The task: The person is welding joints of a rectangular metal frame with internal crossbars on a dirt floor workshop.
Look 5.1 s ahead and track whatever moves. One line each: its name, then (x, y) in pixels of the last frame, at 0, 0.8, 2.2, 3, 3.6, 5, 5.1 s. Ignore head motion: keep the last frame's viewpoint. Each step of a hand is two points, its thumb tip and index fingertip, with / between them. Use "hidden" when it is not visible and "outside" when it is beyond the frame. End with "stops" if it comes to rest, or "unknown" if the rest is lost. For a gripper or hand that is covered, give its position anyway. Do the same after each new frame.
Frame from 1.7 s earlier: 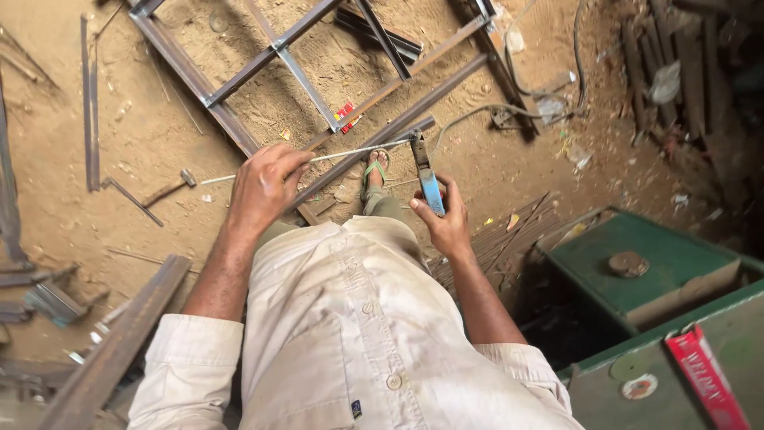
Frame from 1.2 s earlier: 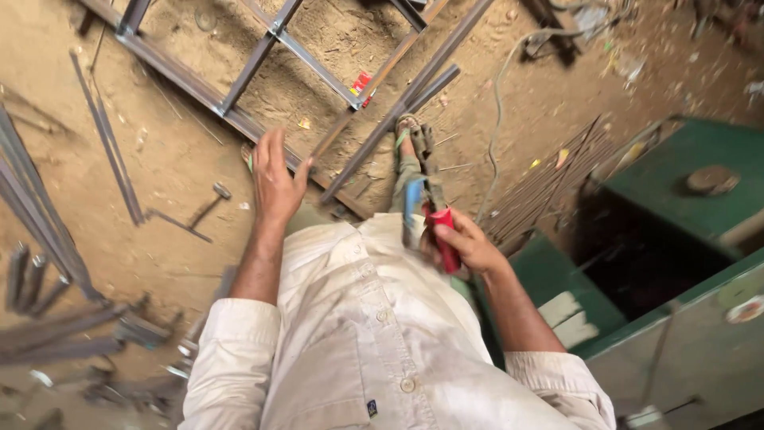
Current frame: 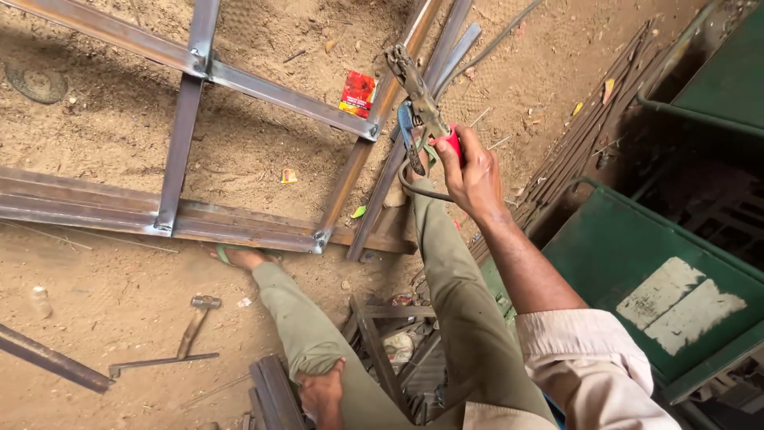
red and blue electrode holder with cable: (430, 117) (481, 114) (433, 119) (424, 115) (412, 112) (393, 97) (391, 94)
thin welding electrode rod: hidden hidden hidden hidden (398, 37) (393, 11) (391, 11)
right hand: (440, 142)/(452, 128) (485, 132)/(473, 130) (442, 143)/(451, 130) (434, 143)/(446, 128) (425, 139)/(437, 127) (397, 120)/(412, 112) (394, 117)/(408, 114)

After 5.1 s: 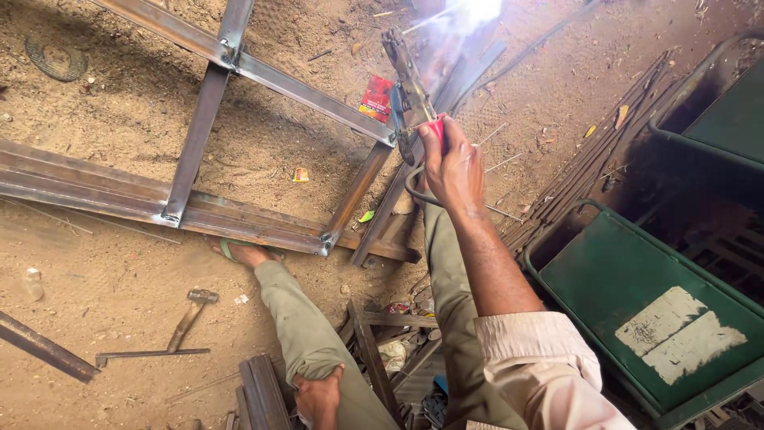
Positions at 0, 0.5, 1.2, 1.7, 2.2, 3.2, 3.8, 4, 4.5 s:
red and blue electrode holder with cable: (421, 103) (418, 99) (419, 99) (425, 95) (428, 94) (439, 106) (441, 105) (441, 108) (439, 130)
thin welding electrode rod: (430, 20) (430, 18) (432, 19) (434, 15) (437, 16) (444, 27) (443, 30) (447, 29) (438, 52)
right hand: (423, 126)/(435, 124) (420, 124)/(434, 121) (423, 125)/(435, 123) (426, 121)/(437, 120) (432, 119)/(443, 116) (447, 135)/(457, 123) (448, 135)/(460, 123) (450, 138)/(460, 124) (450, 156)/(463, 139)

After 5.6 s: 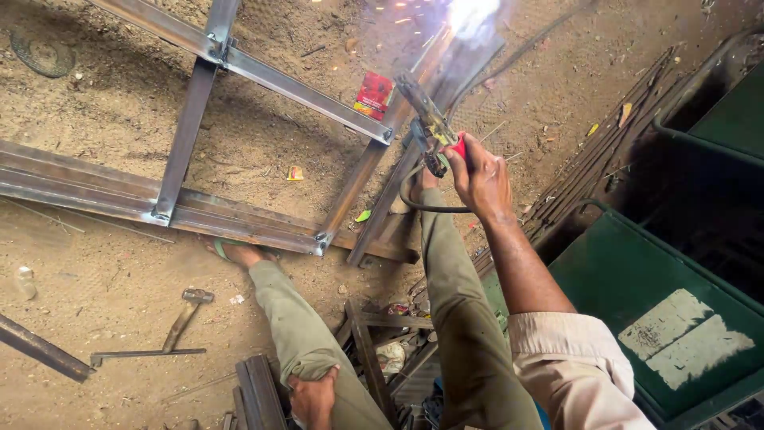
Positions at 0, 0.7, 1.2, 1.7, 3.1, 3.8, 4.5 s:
red and blue electrode holder with cable: (437, 127) (438, 125) (443, 119) (440, 117) (449, 191) (421, 238) (441, 299)
thin welding electrode rod: (430, 50) (429, 49) (433, 40) (432, 36) (420, 65) (387, 149) (337, 214)
left hand: (337, 367)/(289, 383) (338, 366)/(291, 381) (338, 368)/(290, 381) (338, 366)/(292, 382) (332, 363)/(287, 378) (327, 363)/(281, 374) (318, 356)/(276, 365)
right hand: (448, 150)/(460, 133) (450, 148)/(461, 131) (453, 144)/(465, 127) (451, 141)/(460, 124) (435, 217)/(456, 194) (402, 259)/(408, 252) (461, 310)/(458, 283)

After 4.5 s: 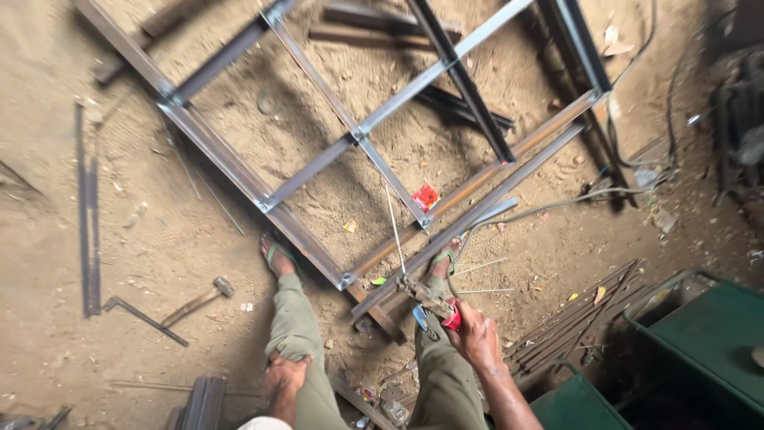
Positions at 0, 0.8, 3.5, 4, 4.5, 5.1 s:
red and blue electrode holder with cable: (436, 308) (553, 379) (558, 379) (558, 372) (551, 386) (551, 395)
thin welding electrode rod: (395, 229) (496, 236) (594, 325) hidden hidden hidden
left hand: (313, 355)/(274, 352) (259, 338)/(242, 332) unknown
right hand: (445, 321)/(450, 300) (535, 421)/(570, 392) (532, 388)/(548, 391) (536, 377)/(552, 384) (528, 391)/(549, 396) (527, 400)/(535, 398)

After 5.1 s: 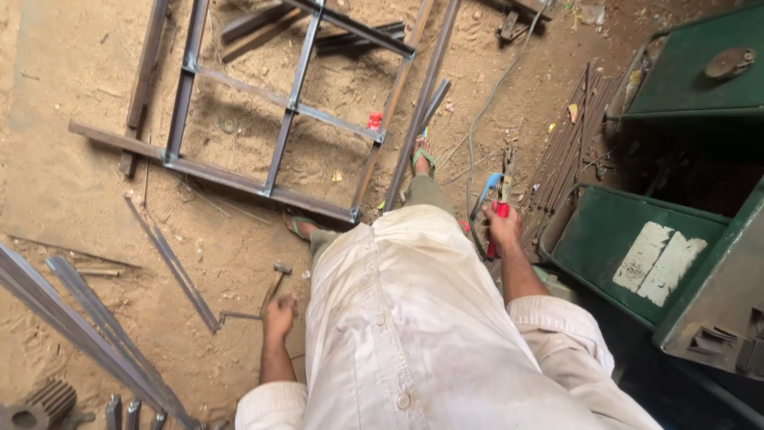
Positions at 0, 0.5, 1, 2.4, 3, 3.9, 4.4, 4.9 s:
red and blue electrode holder with cable: (500, 197) (494, 193) (493, 197) (472, 168) (465, 198) outside outside outside
thin welding electrode rod: hidden (476, 134) (473, 134) (432, 114) (426, 172) hidden hidden outside
left hand: (294, 294)/(292, 299) (267, 257)/(261, 255) (271, 275)/(267, 277) (294, 307)/(292, 309) (244, 301)/(242, 305) (223, 291)/(221, 285) (294, 292)/(290, 281) (246, 283)/(236, 273)
right hand: (483, 209)/(494, 207) (481, 210)/(495, 205) (481, 216)/(491, 209) (476, 183)/(477, 174) (483, 194)/(487, 208) outside/(449, 421) outside outside

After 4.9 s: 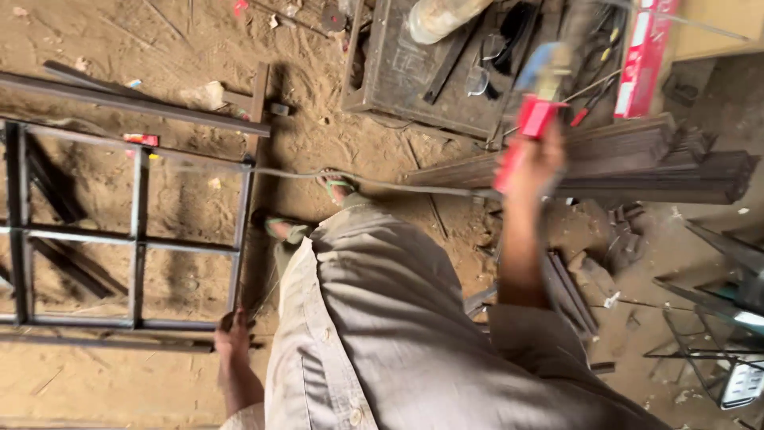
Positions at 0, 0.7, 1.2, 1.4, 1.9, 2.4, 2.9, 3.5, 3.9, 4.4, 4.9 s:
red and blue electrode holder with cable: (540, 107) (465, 188) (515, 133) (529, 107) (516, 77) outside (411, 13) (348, 121) hidden hidden hidden
thin welding electrode rod: (668, 18) (618, 117) (671, 0) outside outside outside outside (356, 65) hidden hidden hidden
plastic bottle with pink cap: (446, 14) (446, 14) outside outside outside outside outside hidden hidden hidden hidden
left hand: (239, 311)/(238, 315) (380, 116)/(354, 42) outside outside outside (259, 250)/(247, 242) (325, 292)/(312, 297) (245, 383)/(246, 386) (307, 370)/(314, 371) (367, 321)/(375, 319) (343, 358)/(346, 360)
right hand: (528, 139)/(539, 115) (438, 224)/(463, 208) (468, 190)/(492, 170) (477, 178)/(501, 155) (474, 153)/(486, 133) (403, 32)/(430, 13) (413, 14)/(445, 7) (297, 219)/(305, 204) (263, 219)/(264, 188) (200, 258)/(201, 240) (246, 242)/(245, 217)

